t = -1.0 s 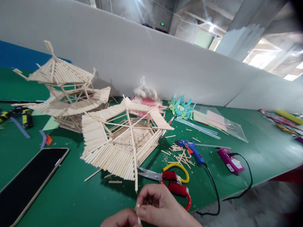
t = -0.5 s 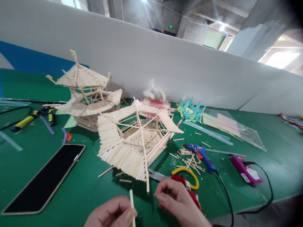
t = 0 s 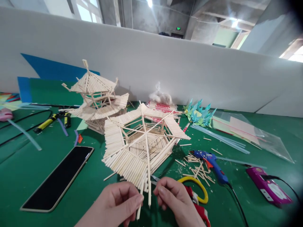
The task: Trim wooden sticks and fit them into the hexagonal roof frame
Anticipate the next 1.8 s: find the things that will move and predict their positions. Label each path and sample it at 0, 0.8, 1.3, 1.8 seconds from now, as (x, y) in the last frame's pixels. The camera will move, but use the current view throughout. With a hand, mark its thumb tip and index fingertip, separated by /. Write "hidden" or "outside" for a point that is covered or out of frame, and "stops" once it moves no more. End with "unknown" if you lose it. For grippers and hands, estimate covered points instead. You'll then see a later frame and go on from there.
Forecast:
thin wooden stick: (140, 202) (146, 201) (159, 202) (168, 203)
right hand: (158, 186)/(156, 196) (158, 182)/(154, 195) (177, 184)/(175, 194) (210, 180)/(205, 181)

